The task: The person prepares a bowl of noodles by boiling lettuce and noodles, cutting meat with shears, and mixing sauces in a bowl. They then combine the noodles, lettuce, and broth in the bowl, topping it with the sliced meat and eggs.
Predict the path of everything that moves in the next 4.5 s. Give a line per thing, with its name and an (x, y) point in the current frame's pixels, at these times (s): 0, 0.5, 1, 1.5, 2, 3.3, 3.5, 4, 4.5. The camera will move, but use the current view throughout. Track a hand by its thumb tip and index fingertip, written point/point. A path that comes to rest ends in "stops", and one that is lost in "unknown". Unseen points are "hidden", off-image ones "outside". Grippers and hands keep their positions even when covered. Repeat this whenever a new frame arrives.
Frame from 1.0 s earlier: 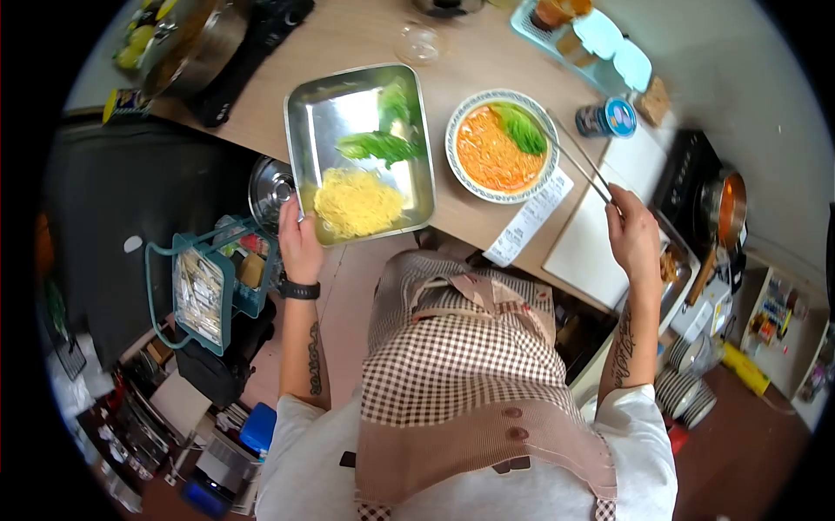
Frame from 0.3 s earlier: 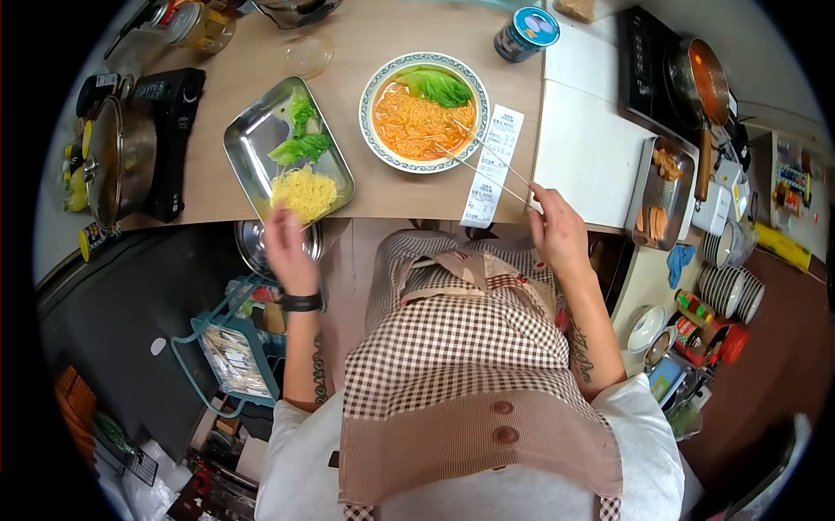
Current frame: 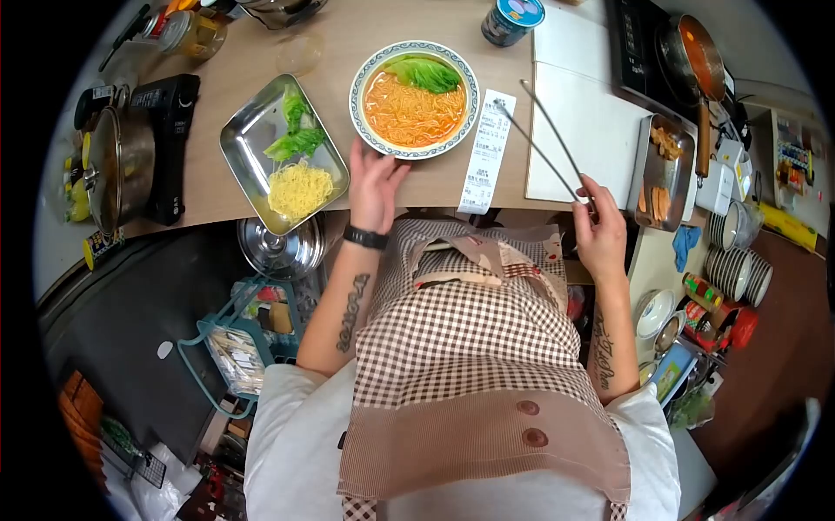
patterned bowl of noodle soup: (414, 100) (413, 101) (424, 103) (485, 91) (600, 70) (650, 76) (653, 79) (650, 78) (654, 85)
long metal tongs: (548, 147) (563, 156) (526, 155) (667, 122) (734, 116) (707, 87) (748, 98) (738, 103) (716, 110)
round orange egg-like ball: hidden hidden hidden hidden hidden (686, 55) (651, 51) (647, 51) (653, 57)
round orange egg-like ball: hidden hidden hidden hidden hidden (731, 85) (731, 85) (721, 82) (683, 79)
left hand: (388, 156)/(369, 133) (391, 146)/(378, 118) (390, 156)/(380, 123) (464, 156)/(439, 116) (595, 128)/(571, 88) (650, 100)/(628, 68) (653, 100)/(632, 71) (650, 101)/(629, 72) (655, 110)/(633, 76)
right hand: (580, 203)/(584, 178) (586, 218)/(592, 193) (574, 216)/(576, 185) (704, 182)/(704, 154) (756, 168)/(753, 154) (731, 118)/(727, 106) (769, 124)/(765, 117) (761, 126)/(757, 126) (743, 143)/(740, 133)

